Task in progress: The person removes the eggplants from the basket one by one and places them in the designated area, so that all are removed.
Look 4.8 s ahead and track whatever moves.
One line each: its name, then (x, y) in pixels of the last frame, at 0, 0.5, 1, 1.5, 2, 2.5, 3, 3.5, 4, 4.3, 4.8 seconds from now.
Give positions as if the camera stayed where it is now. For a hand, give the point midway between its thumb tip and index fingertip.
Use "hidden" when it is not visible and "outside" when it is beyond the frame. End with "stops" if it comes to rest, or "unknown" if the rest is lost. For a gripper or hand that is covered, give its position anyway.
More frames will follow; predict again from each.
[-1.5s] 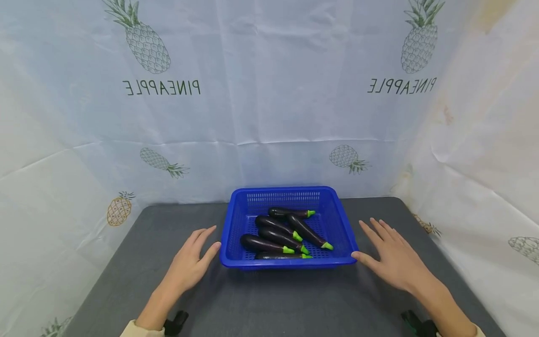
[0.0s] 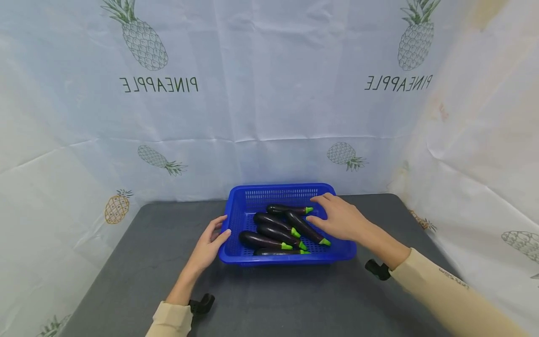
dark purple eggplant: (305, 228) (305, 228) (305, 228) (305, 228) (305, 228) (306, 227) (305, 222) (304, 222) (307, 223) (309, 219) (327, 208)
right hand: (309, 212) (299, 209) (290, 209) (287, 209) (289, 213) (288, 221) (286, 221) (285, 223) (287, 226) (292, 223) (310, 212)

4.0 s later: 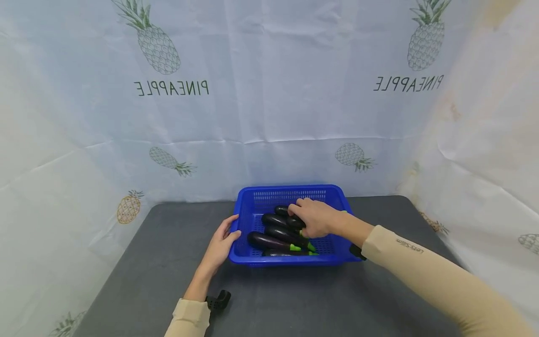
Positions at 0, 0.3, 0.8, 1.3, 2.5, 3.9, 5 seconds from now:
dark purple eggplant: (315, 223) (318, 218) (336, 208) (354, 196) (375, 210) (375, 223) (377, 231)
right hand: (295, 227) (300, 223) (319, 212) (340, 199) (364, 212) (363, 224) (372, 233)

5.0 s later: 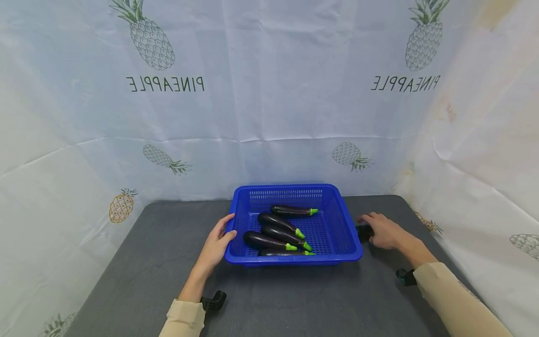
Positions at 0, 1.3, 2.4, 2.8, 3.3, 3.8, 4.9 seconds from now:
right hand: (367, 232) (367, 217) (332, 198) (311, 203) (291, 219) (286, 230) (285, 240)

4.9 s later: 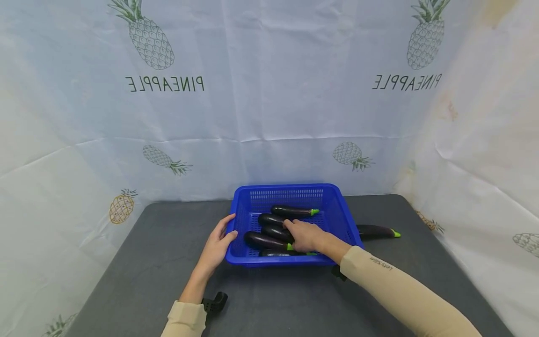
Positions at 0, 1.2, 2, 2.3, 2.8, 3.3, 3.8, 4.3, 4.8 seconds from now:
dark purple eggplant: (286, 235) (293, 227) (310, 220) (321, 218) (344, 216) (370, 220) (387, 226) (388, 238) (382, 243)
right hand: (287, 240) (298, 230) (319, 221) (330, 219) (356, 219) (382, 223) (398, 229) (397, 240) (391, 246)

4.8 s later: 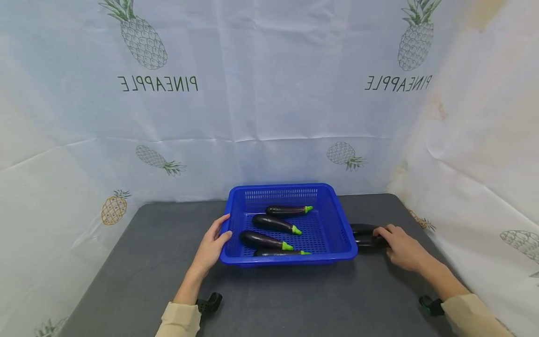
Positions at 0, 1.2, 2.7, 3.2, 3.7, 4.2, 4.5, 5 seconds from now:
right hand: (384, 244) (386, 240) (355, 204) (327, 202) (303, 199) (286, 201) (279, 204) (273, 217)

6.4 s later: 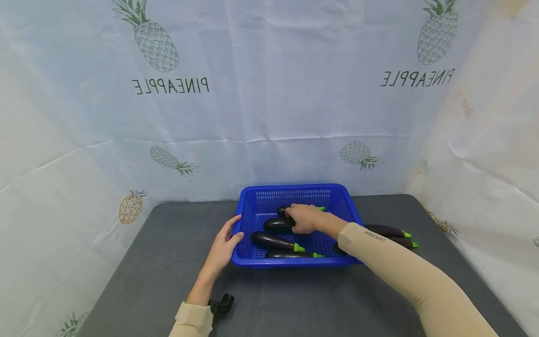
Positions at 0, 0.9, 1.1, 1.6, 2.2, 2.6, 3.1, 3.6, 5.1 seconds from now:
dark purple eggplant: (288, 225) (292, 218) (294, 216) (302, 217) (322, 211) (342, 213) (366, 216) (389, 222) (399, 254)
right hand: (289, 226) (295, 220) (297, 219) (307, 218) (329, 214) (348, 216) (374, 219) (397, 227) (407, 258)

